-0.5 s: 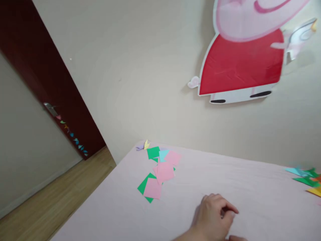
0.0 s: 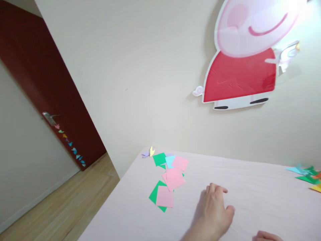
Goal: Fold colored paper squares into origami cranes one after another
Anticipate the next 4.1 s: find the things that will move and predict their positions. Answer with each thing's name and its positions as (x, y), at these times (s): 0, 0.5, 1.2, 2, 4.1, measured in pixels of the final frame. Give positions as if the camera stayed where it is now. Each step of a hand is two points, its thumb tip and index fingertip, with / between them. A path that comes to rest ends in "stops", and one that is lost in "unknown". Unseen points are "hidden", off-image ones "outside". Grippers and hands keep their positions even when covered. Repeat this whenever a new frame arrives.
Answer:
light blue paper square: (170, 161) (170, 161) (173, 156) (171, 156) (252, 237)
green paper square: (160, 159) (160, 159) (162, 156) (165, 155) outside
left hand: (230, 208)/(227, 193) (172, 170)/(168, 157) (174, 165)/(171, 164) (165, 161)/(162, 158) (253, 236)/outside

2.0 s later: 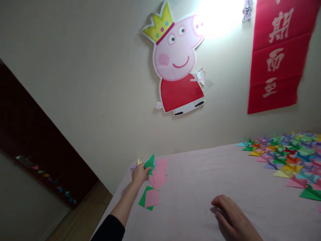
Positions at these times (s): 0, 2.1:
light blue paper square: (154, 162) (206, 202)
green paper square: (150, 163) (225, 202)
left hand: (150, 168)/(147, 166) (206, 201)/(209, 215)
right hand: (216, 209)/(214, 210) (229, 198)/(227, 194)

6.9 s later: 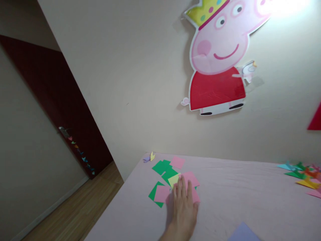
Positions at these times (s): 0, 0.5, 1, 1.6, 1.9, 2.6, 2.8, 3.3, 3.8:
lavender paper square: (244, 234) (244, 234) outside outside outside (245, 240) (244, 240) (244, 238) (248, 240)
pink paper square: (162, 194) (153, 198) stops
pink paper square: (190, 180) (169, 175) stops
green paper square: (154, 193) (156, 186) stops
pale yellow paper square: (174, 180) (162, 181) stops
left hand: (197, 203)/(192, 183) (184, 192)/(183, 183) outside outside/(242, 240) outside outside outside outside outside

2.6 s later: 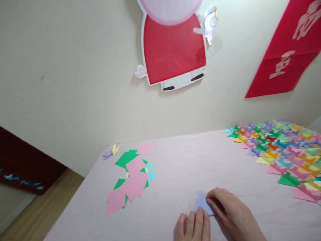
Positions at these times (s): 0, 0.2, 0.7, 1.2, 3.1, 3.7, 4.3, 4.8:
lavender paper square: (203, 204) (202, 203) (203, 204) (205, 203) (208, 209) (205, 203) (206, 205) (206, 207)
left hand: (206, 221)/(204, 213) (206, 220)/(205, 213) (211, 228)/(207, 215) outside/(203, 215) (197, 213)/(198, 206) outside/(205, 208) outside/(206, 210) outside/(212, 218)
right hand: (210, 200)/(209, 204) (209, 199)/(209, 204) (209, 200)/(208, 204) (213, 208)/(208, 195) (219, 213)/(219, 223) (214, 200)/(215, 205) stops

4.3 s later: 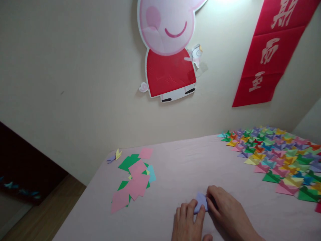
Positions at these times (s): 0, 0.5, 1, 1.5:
left hand: (214, 235)/(202, 207) outside/(206, 213) stops

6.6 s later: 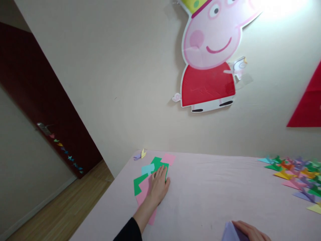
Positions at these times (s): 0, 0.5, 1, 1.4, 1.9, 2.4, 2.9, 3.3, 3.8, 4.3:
lavender paper square: hidden (231, 234) (227, 228) (224, 236) (221, 237) (219, 240) (221, 240) outside outside outside
left hand: (167, 177)/(167, 167) (173, 171)/(165, 162) outside/(234, 235) (206, 238)/(216, 230) unknown

